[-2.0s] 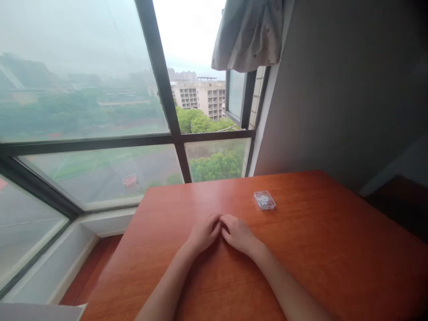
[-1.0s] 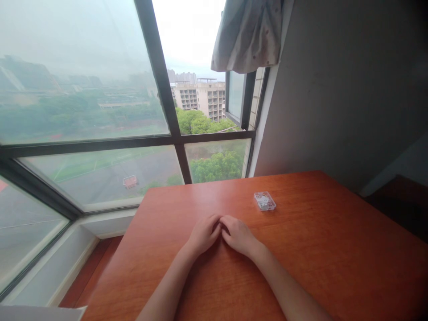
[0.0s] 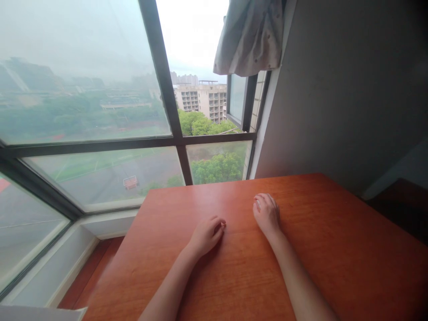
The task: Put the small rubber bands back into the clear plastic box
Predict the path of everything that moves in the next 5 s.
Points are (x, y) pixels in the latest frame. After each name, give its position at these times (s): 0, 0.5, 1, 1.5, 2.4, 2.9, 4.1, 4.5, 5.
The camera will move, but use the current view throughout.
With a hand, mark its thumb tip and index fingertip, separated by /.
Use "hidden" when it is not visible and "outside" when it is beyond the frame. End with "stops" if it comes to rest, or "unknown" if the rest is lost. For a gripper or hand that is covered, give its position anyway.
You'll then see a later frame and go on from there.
clear plastic box base: (256, 205) (246, 205) (222, 222) (218, 223) (169, 214) (166, 208) (167, 213) (174, 207) (174, 207)
clear plastic box lid: (256, 202) (246, 202) (222, 219) (223, 222) (228, 213) (228, 215) (228, 223) (214, 214) (205, 215)
bunch of small colored rubber bands: (256, 204) (247, 205) (222, 222) (219, 223) (169, 215) (174, 223) (179, 229) stops
left hand: (223, 227)/(226, 228) (221, 227)/(225, 214) (220, 233)/(220, 206) (224, 233)/(223, 212) (170, 225)/(172, 200) (172, 218)/(171, 200) (160, 208)/(156, 208) (165, 208)/(160, 200) (226, 233)/(228, 237)
right hand: (256, 204)/(253, 200) (246, 209)/(249, 202) (219, 228)/(222, 208) (221, 226)/(220, 210) (226, 219)/(229, 204) (226, 221)/(228, 206) (235, 214)/(235, 224) (228, 223)/(223, 214) (230, 224)/(225, 227)

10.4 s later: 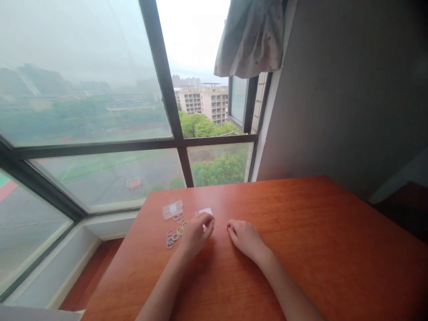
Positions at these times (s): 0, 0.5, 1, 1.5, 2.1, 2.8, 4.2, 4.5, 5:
clear plastic box base: (173, 210) (175, 209) (205, 214) (223, 222) (219, 221) (215, 221) stops
clear plastic box lid: (205, 211) (205, 211) (219, 219) (240, 223) (236, 222) (231, 217) stops
bunch of small colored rubber bands: (176, 234) (176, 234) (196, 238) (210, 245) (211, 244) (224, 253) (224, 253) (225, 258) (225, 256)
left hand: (211, 222)/(213, 226) (171, 212)/(171, 212) (201, 219)/(201, 221) (213, 225)/(215, 219) (200, 253)/(206, 240) (208, 227)/(210, 223) (207, 223)/(210, 220) (207, 226)/(210, 222) (206, 225)/(207, 226)
right hand: (231, 228)/(229, 231) (223, 236)/(218, 227) (229, 226)/(226, 220) (248, 222)/(244, 210) (246, 220)/(239, 212) (240, 222)/(233, 213) (228, 235)/(224, 235) (228, 241)/(226, 244) (239, 222)/(238, 222)

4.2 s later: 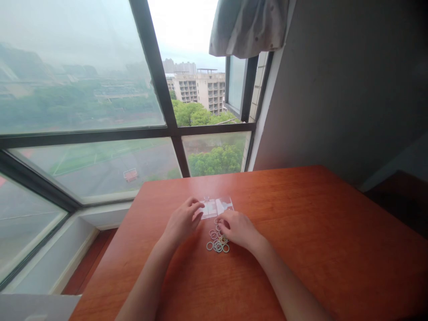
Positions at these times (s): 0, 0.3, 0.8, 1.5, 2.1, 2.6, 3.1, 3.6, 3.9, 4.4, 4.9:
bunch of small colored rubber bands: (218, 241) (220, 244) (220, 243) (223, 249) (222, 247) stops
left hand: (201, 212)/(205, 209) (202, 215)/(205, 211) (201, 214)/(202, 215) (214, 245)/(217, 240) (214, 251)/(214, 239) (215, 256)/(215, 239) (214, 253)/(212, 240) (200, 210)/(199, 202) (200, 209)/(199, 200) (202, 211)/(202, 202) (203, 211)/(202, 201)
right hand: (223, 223)/(219, 223) (223, 228)/(221, 231) (233, 210)/(233, 210) (226, 232)/(219, 235) (231, 248)/(221, 238) (236, 252)/(228, 235) (231, 253)/(227, 238) (232, 224)/(231, 225) (231, 225)/(231, 226) (231, 225)/(231, 226) (225, 245)/(222, 241)

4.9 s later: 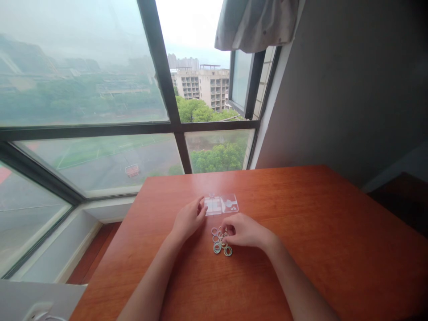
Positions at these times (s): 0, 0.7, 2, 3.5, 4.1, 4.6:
small pale rubber band: hidden (224, 233) (223, 210) hidden hidden hidden
left hand: (205, 207)/(205, 198) (206, 207)/(205, 198) (221, 214)/(222, 216) (204, 202)/(205, 201) stops
right hand: (227, 241)/(225, 237) (227, 235)/(223, 236) (225, 213)/(224, 215) (226, 227)/(226, 227) (231, 233)/(227, 231) (228, 229)/(226, 231)

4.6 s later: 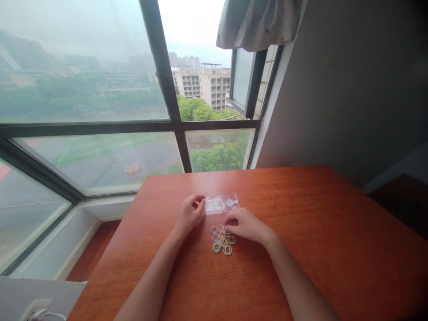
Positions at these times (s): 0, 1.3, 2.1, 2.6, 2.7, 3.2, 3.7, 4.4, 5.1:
small pale rubber band: hidden (220, 228) (223, 227) (221, 215) (222, 211) (214, 206) hidden hidden hidden
small pale rubber band: hidden hidden hidden hidden hidden hidden (222, 234) (220, 233) (222, 209)
left hand: (205, 201)/(206, 200) (204, 200)/(205, 199) (204, 200)/(205, 199) (213, 205)/(214, 205) (218, 208)/(219, 210) (213, 206)/(215, 207) (205, 199)/(205, 199) (205, 200)/(205, 200) (220, 209)/(220, 207)
right hand: (228, 228)/(226, 230) (227, 221)/(226, 223) (225, 227)/(225, 226) (226, 216)/(225, 218) (226, 213)/(226, 215) (227, 211)/(227, 213) (226, 216)/(225, 217) (224, 232)/(220, 234) (226, 211)/(225, 214)

